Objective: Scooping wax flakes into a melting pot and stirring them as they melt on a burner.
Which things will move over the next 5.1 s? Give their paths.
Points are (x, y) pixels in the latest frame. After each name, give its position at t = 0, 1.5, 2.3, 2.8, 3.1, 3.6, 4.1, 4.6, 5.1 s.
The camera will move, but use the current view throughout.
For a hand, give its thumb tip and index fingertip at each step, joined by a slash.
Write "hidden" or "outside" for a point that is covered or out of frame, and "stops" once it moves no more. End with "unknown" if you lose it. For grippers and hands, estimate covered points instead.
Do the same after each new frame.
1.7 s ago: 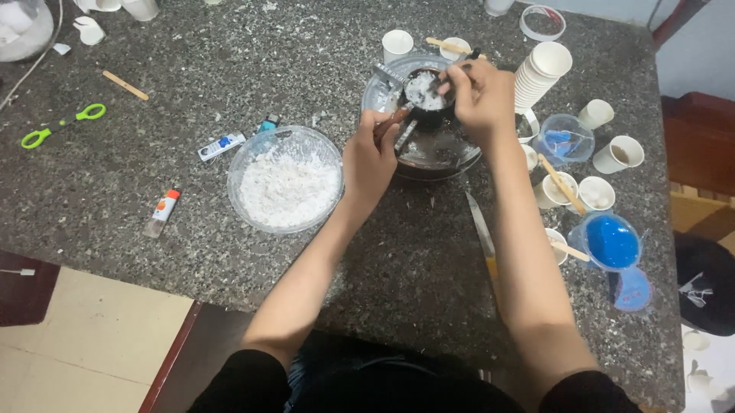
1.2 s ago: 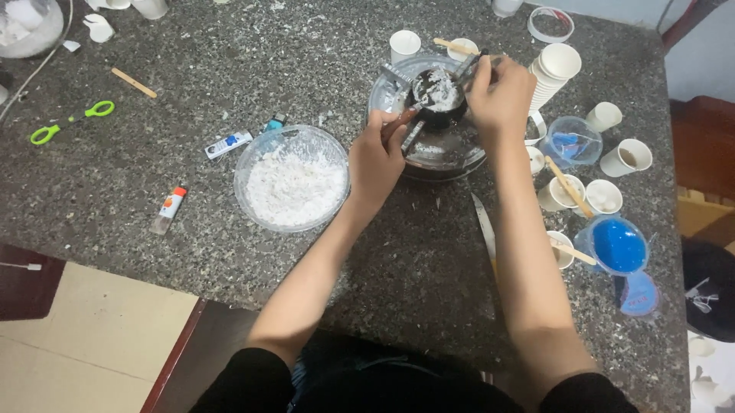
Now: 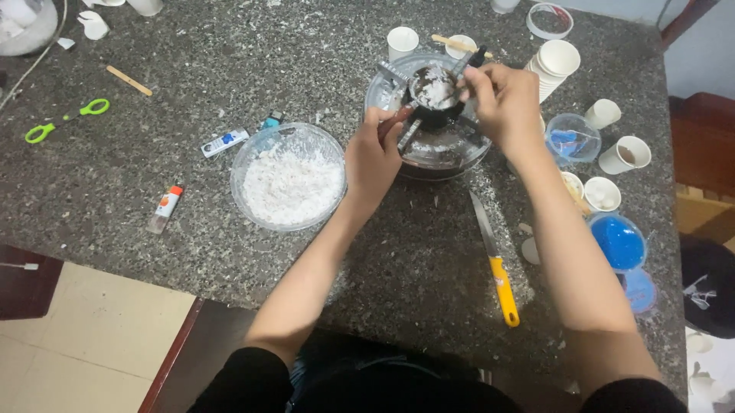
small metal melting pot with wooden handle: (423, 98) (365, 139) (350, 221) stops
small metal spoon: (458, 83) hidden (393, 238) stops
knife with yellow handle: (495, 258) (495, 258) (495, 258) (495, 258) (497, 256) (581, 290) (732, 267) (719, 249) (702, 254)
left hand: (395, 126)/(392, 123) (325, 176)/(332, 160) (331, 249)/(328, 235) (313, 262)/(317, 249) (308, 260)/(309, 238) (314, 259)/(315, 236) (486, 329)/(497, 329) (600, 307)/(650, 289) (596, 296)/(636, 274)
right hand: (467, 70)/(458, 96) (533, 134)/(586, 50) (732, 213)/outside (612, 295)/(593, 298) (498, 297)/(517, 290) (607, 316)/(614, 311) outside outside outside

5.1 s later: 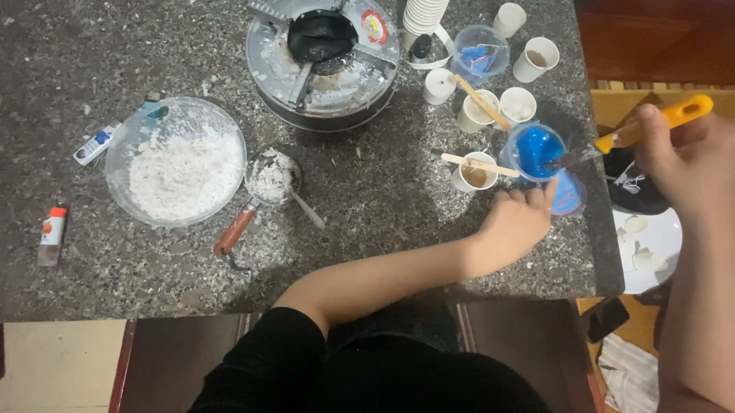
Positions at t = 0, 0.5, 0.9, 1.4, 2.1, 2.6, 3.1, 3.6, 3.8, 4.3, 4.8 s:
knife with yellow handle: (609, 142) (605, 152) (602, 158) (627, 148) (622, 148) (630, 148) (617, 149) (629, 149) (631, 138) (663, 152) (635, 181)
left hand: (524, 208)/(554, 177) (534, 228)/(552, 192) (526, 227)/(547, 186) (532, 234)/(548, 184) (542, 225)/(552, 180) (542, 227)/(552, 177) (552, 228)/(552, 178) (551, 230)/(553, 177) (552, 235)/(558, 182) (521, 259)/(554, 221) (396, 248)/(410, 221)
right hand: (646, 104)/(641, 156) (649, 117)/(641, 130) (630, 141)/(627, 146) (665, 118)/(675, 111) (683, 104)/(661, 139) (694, 108)/(657, 155) (679, 93)/(646, 161) (700, 115)/(667, 155) (712, 101)/(669, 143) outside/(700, 145) (698, 195)/(661, 190)

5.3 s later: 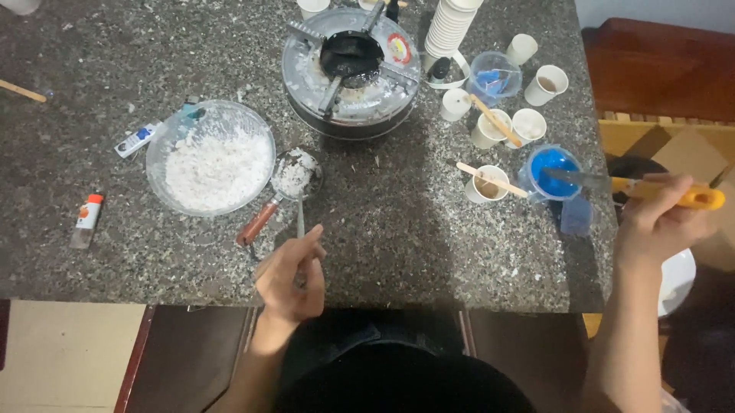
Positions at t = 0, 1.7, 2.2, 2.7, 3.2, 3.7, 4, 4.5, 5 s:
knife with yellow handle: (618, 185) hidden hidden (577, 100) (473, 62) (424, 68) (417, 77) (414, 68) (376, 95)
orange and white lighter: (86, 220) (86, 220) (67, 213) (159, 98) (296, 39) (306, 19) (308, 26) (313, 19) (285, 57)
chunk of blue fuel gel: hidden hidden hidden (497, 63) (375, 30) (352, 15) (347, 31) (348, 20) (337, 66)
left hand: (303, 254)/(315, 236) (55, 224)/outside (76, 219)/(54, 213) (145, 71)/(190, 115) (309, 10)/(314, 29) outside/(310, 20) (326, 8)/(314, 16) (332, 11)/(317, 23) (316, 59)/(290, 62)

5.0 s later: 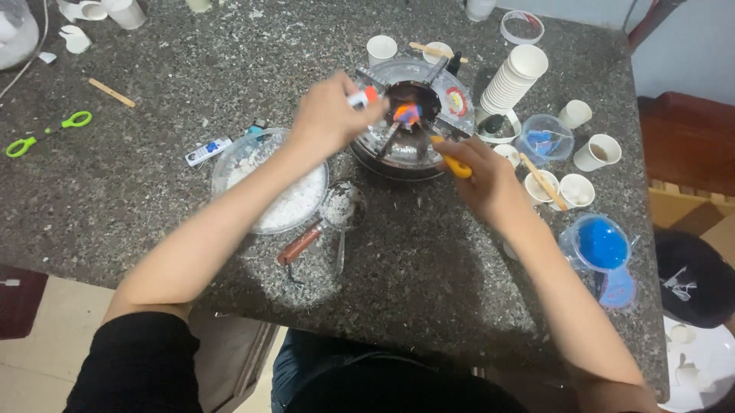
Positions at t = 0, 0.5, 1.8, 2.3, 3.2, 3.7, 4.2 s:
knife with yellow handle: (438, 142) (432, 139) (533, 199) (443, 249) (432, 245) stops
orange and white lighter: (359, 99) (376, 134) (197, 157) (131, 225) stops
left hand: (388, 104)/(362, 103) (392, 151)/(371, 155) (218, 171)/(226, 135) (141, 227)/(69, 193) (386, 150)/(371, 143) (372, 148)/(366, 148) (370, 149)/(363, 146)
right hand: (443, 171)/(437, 145) (442, 165)/(425, 151) (559, 222)/(553, 223) (465, 288)/(441, 268) (487, 111)/(480, 107) (484, 109)/(485, 113) (485, 112)/(485, 113)

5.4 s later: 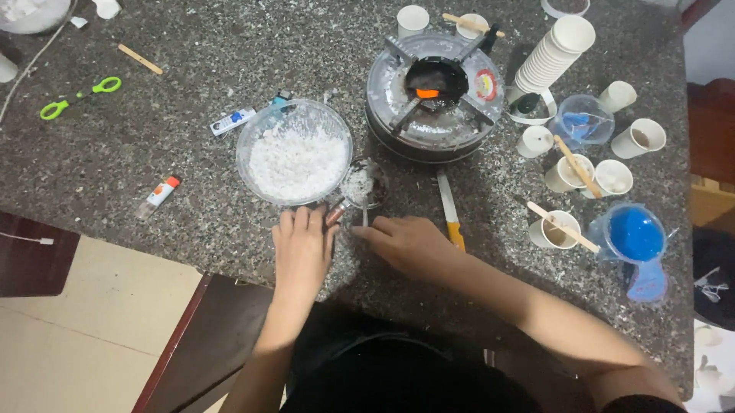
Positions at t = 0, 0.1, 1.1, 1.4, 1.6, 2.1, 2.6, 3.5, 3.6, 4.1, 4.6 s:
small metal melting pot with wooden handle: (353, 196) (358, 198) (421, 80) (421, 77) (420, 76) (421, 78) (420, 78) (419, 65) (421, 67) (422, 75) (422, 69)
small metal spoon: (365, 216) (374, 215) (465, 52) (464, 51) (460, 53) (463, 52) (456, 60) (472, 43) (470, 47) (458, 54) (486, 54)
left hand: (339, 229)/(324, 215) (346, 226)/(337, 217) (392, 102)/(391, 79) (396, 103)/(388, 79) (398, 104)/(388, 80) (396, 104)/(388, 78) (396, 105)/(387, 81) (388, 99)/(382, 72) stops
right hand: (374, 243)/(361, 235) (378, 241)/(366, 231) (497, 35)/(478, 40) (493, 34)/(474, 43) (481, 37)/(464, 46) (492, 33)/(474, 40) (477, 42)/(462, 51) (507, 27)/(489, 30) (499, 31)/(484, 34) (477, 44)/(465, 54) (534, 37)/(508, 28)

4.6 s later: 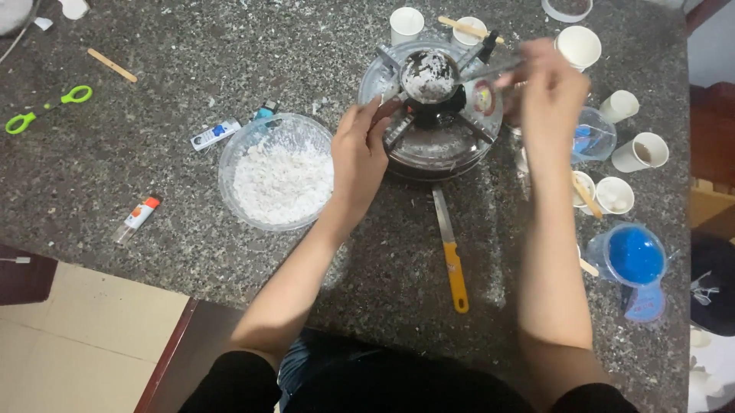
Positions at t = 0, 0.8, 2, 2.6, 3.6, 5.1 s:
small metal spoon: (487, 72) (500, 100) (468, 82) (444, 86) (463, 76) (533, 99)
left hand: (384, 122)/(377, 94) (381, 120)/(380, 96) (386, 125)/(383, 99) (387, 124)/(384, 101) (385, 127)/(386, 102) (381, 116)/(369, 74)
right hand: (540, 60)/(511, 48) (502, 108)/(505, 92) (473, 86)/(480, 66) (449, 83)/(441, 83) (479, 78)/(471, 78) (546, 104)/(535, 99)

